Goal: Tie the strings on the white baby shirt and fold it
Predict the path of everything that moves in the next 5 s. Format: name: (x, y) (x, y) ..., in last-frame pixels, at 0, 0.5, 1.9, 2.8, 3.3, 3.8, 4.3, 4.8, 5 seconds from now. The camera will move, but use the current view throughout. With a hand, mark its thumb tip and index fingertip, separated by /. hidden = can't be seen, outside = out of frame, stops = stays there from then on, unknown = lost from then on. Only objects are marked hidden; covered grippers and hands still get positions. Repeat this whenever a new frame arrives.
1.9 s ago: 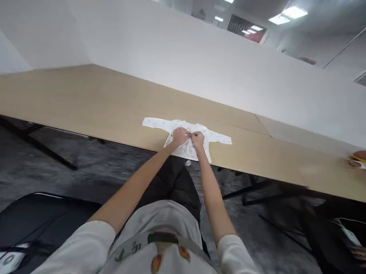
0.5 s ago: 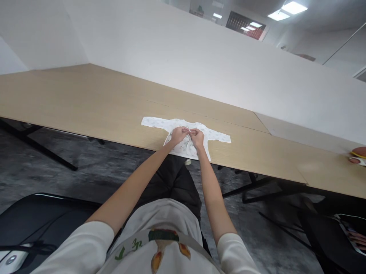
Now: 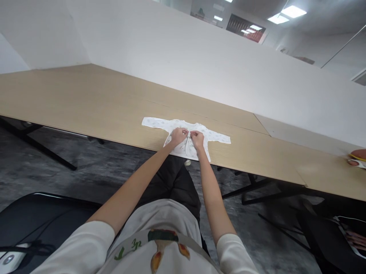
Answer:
left hand: (186, 134)/(189, 133) (184, 135)/(185, 136) (188, 143)/(189, 143) (188, 140)/(189, 140) (190, 141)/(189, 139) (188, 141)/(188, 140) (185, 142)/(188, 141) (187, 144)/(190, 140) (181, 139)/(181, 129)
right hand: (192, 135)/(190, 133) (190, 135)/(187, 133) (193, 143)/(192, 136) (192, 141)/(191, 137) (190, 143)/(189, 137) (191, 144)/(189, 139) (191, 143)/(189, 141) (189, 144)/(185, 143) (191, 140)/(189, 137)

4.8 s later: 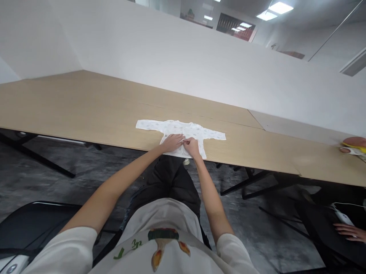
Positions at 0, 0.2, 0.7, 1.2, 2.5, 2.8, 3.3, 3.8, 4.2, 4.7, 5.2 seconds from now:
white patterned baby shirt: (182, 139) (182, 140) (181, 137) (187, 103) (183, 135) (184, 135) (182, 134) (182, 133) (182, 133) (182, 133) (184, 137)
left hand: (184, 143)/(186, 139) (177, 138)/(177, 128) (160, 125)/(157, 123) (158, 85)/(151, 91) (132, 121)/(137, 123) (136, 127)/(138, 123) (136, 127)/(137, 125) (156, 114)/(157, 110) (190, 143)/(193, 140) (161, 140)/(167, 137) (166, 138)/(168, 139)
right hand: (185, 143)/(181, 142) (187, 139)/(185, 136) (206, 131)/(207, 132) (218, 101)/(221, 104) (234, 143)/(232, 143) (226, 131)/(225, 131) (173, 135)/(169, 133) (156, 194)/(153, 190) (156, 195)/(154, 192) (201, 149)/(194, 144) (202, 147)/(199, 146)

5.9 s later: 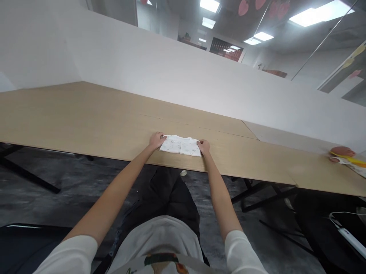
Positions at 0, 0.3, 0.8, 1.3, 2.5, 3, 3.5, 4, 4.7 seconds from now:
left hand: (166, 138)/(165, 138) (166, 138)/(165, 138) (166, 138)/(165, 139) (168, 139)/(168, 138) (159, 135)/(152, 135) (145, 130)/(142, 129) (178, 134)/(177, 136) (182, 139)/(182, 140) (183, 139)/(184, 139)
right hand: (198, 143)/(197, 144) (198, 143)/(197, 143) (199, 141)/(198, 141) (197, 140)/(198, 143) (212, 147)/(213, 143) (221, 142)/(221, 140) (192, 139)/(190, 136) (185, 139)/(183, 139) (184, 138)/(183, 140)

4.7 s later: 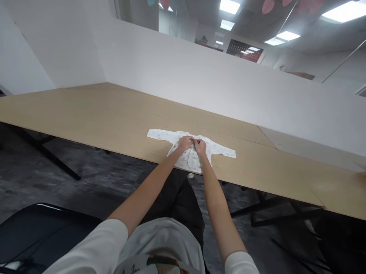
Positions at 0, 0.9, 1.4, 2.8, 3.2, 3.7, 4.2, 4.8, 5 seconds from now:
left hand: (192, 141)/(194, 141) (190, 146)/(191, 146) (193, 145)/(194, 146) (191, 153)/(191, 154) (190, 153)/(191, 154) (192, 155)/(192, 154) (193, 157)/(190, 153) (192, 144)/(190, 147) (192, 139)/(192, 138)
right hand: (194, 140)/(193, 142) (195, 148)/(193, 148) (195, 147)/(194, 148) (194, 155)/(192, 155) (194, 155)/(193, 157) (194, 154)/(192, 157) (190, 142)/(195, 143) (205, 139)/(202, 139) (202, 141)/(200, 140)

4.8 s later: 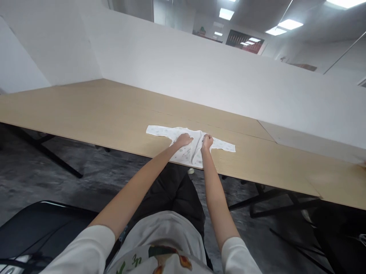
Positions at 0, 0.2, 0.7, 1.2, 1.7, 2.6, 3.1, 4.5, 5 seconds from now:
left hand: (192, 139)/(190, 142) (192, 135)/(192, 134) (192, 136)/(194, 136) (192, 136)/(195, 135) (193, 135)/(195, 136) (189, 141)/(193, 141) (192, 141)/(193, 142) (191, 139)/(193, 139) (191, 140)/(192, 138)
right hand: (205, 134)/(201, 134) (202, 136)/(199, 135) (197, 138)/(194, 136) (196, 136)/(193, 137) (194, 136)/(194, 138) (192, 140)/(193, 140) (197, 142)/(194, 139) stops

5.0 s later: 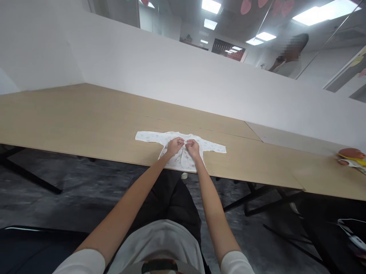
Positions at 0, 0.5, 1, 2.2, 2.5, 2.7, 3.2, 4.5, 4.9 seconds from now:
left hand: (183, 144)/(184, 142) (179, 145)/(179, 146) (184, 153)/(184, 153) (186, 152)/(185, 151) (186, 153)/(184, 151) (184, 153)/(184, 151) (182, 154)/(184, 151) stops
right hand: (187, 145)/(187, 141) (185, 146)/(183, 149) (187, 153)/(185, 148) (185, 154)/(184, 149) (186, 155)/(183, 149) (186, 155)/(183, 150) (185, 155)/(184, 150) (184, 154)/(184, 153) (186, 152)/(183, 152)

